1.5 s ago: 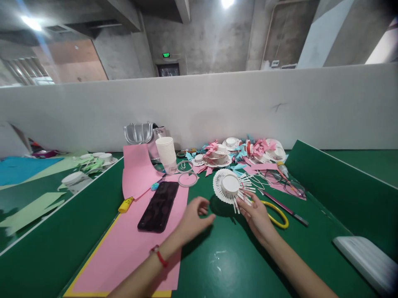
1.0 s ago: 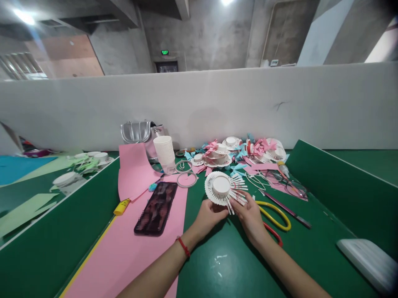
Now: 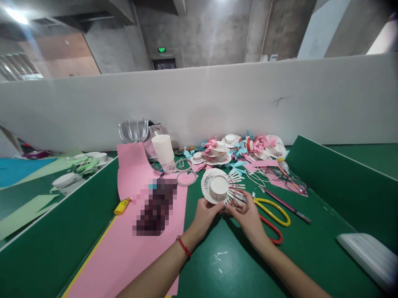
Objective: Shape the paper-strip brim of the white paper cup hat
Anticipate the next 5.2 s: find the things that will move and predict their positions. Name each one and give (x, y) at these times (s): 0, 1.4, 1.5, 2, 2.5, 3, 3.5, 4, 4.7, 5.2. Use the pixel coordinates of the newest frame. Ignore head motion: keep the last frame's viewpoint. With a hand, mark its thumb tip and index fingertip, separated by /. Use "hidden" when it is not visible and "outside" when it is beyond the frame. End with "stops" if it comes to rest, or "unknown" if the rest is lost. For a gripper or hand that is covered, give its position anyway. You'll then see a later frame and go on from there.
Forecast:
white paper cup hat: (219, 186) (217, 189) (216, 189) (220, 191) (228, 188) (228, 189) (224, 189) (222, 189) stops
left hand: (227, 202)/(224, 207) (228, 205)/(224, 205) (227, 204)/(223, 205) (230, 208)/(228, 200) (232, 207)/(229, 210) (232, 208)/(230, 211) (230, 207)/(228, 209) (231, 208)/(230, 201) (228, 204)/(226, 203) (229, 207)/(226, 206)
right hand: (226, 204)/(235, 192) (227, 206)/(237, 193) (229, 205)/(238, 193) (233, 203)/(243, 190) (236, 202)/(246, 191) (235, 201)/(244, 194) (229, 208)/(237, 195) (229, 209)/(237, 195) (237, 205)/(241, 191) (233, 206)/(236, 196)

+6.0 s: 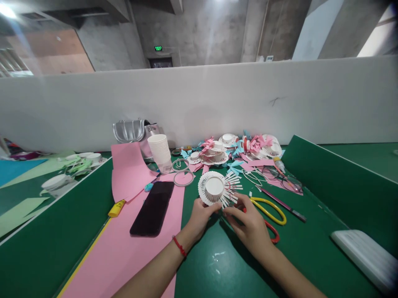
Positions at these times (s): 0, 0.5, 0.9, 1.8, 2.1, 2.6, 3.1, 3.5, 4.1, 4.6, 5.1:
white paper cup hat: (214, 188) (215, 188) (222, 191) (223, 191) (221, 190) (225, 189) (221, 189) (222, 188) (222, 188) (221, 188) (217, 188)
left hand: (224, 205)/(221, 206) (225, 203)/(223, 203) (226, 206)/(225, 204) (231, 209)/(230, 202) (230, 208)/(227, 201) (230, 209)/(229, 204) (225, 207)/(224, 203) (227, 205)/(225, 206) (227, 205)/(224, 209) (227, 206)/(224, 210) (225, 205)/(224, 200)
right hand: (231, 213)/(223, 212) (231, 211)/(227, 211) (231, 207)/(229, 209) (229, 207)/(231, 211) (237, 199)/(240, 201) (231, 205)/(239, 195) (228, 207)/(237, 197) (227, 209)/(230, 211) (226, 210)/(227, 211) (226, 211)/(226, 213) (229, 214)/(226, 203)

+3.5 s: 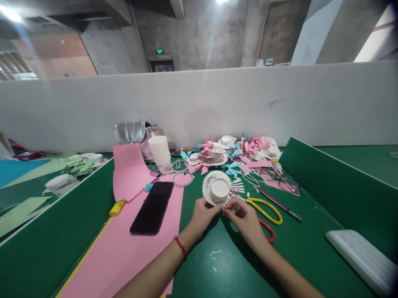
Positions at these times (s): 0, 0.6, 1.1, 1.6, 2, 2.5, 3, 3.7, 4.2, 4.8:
white paper cup hat: (220, 189) (219, 188) (219, 189) (215, 188) (212, 187) (212, 187) (214, 188) (220, 192) stops
right hand: (224, 208)/(228, 210) (224, 210)/(224, 211) (223, 211)/(224, 213) (226, 214)/(224, 203) (229, 209)/(225, 210) (229, 209)/(223, 211) (227, 209)/(223, 211) (228, 207)/(228, 210) (230, 205)/(230, 209) (226, 207)/(229, 212)

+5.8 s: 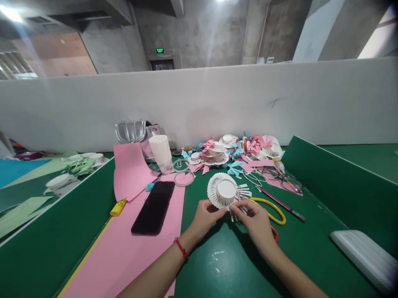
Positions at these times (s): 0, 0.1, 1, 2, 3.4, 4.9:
white paper cup hat: (225, 190) (224, 190) (226, 189) (221, 190) (221, 190) (213, 187)
left hand: (231, 210)/(229, 210) (231, 210)/(230, 208) (232, 210)/(231, 205) (228, 208)/(226, 208) (228, 208)/(227, 203) (223, 202)/(221, 207)
right hand: (231, 206)/(233, 210) (230, 207)/(232, 210) (231, 206)/(233, 206) (228, 211)/(232, 200) (228, 213)/(225, 215) (232, 209)/(226, 210)

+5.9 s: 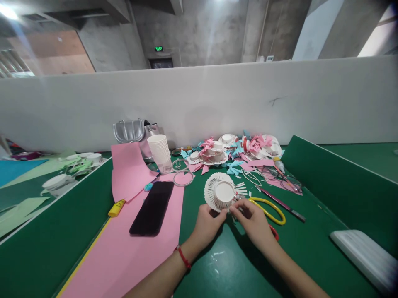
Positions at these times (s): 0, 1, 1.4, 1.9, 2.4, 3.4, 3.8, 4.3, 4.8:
left hand: (229, 209)/(230, 206) (231, 211)/(231, 208) (229, 207)/(229, 212) (228, 210)/(228, 214) (226, 205)/(226, 208) (230, 207)/(229, 214) (225, 205)/(222, 210) (227, 206)/(225, 208) (227, 208)/(223, 217)
right hand: (230, 207)/(232, 212) (231, 208)/(236, 205) (232, 205)/(239, 203) (232, 205)/(239, 204) (237, 204)/(235, 203) (233, 212)/(232, 212) (236, 212)/(236, 196) (233, 214)/(226, 208) (233, 212)/(227, 214)

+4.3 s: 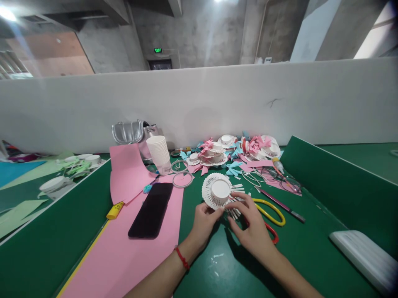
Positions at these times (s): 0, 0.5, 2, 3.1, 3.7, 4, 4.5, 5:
left hand: (227, 208)/(225, 209) (227, 210)/(222, 219) (233, 213)/(232, 205) (231, 212)/(231, 212) (231, 213)/(231, 214) (229, 211)/(228, 213) (227, 210)/(226, 203) (229, 210)/(229, 211)
right hand: (232, 216)/(226, 210) (233, 214)/(227, 216) (231, 211)/(232, 210) (231, 210)/(235, 211) (232, 208)/(239, 206) (229, 212)/(235, 206) (232, 209)/(231, 210) (228, 214)/(229, 214)

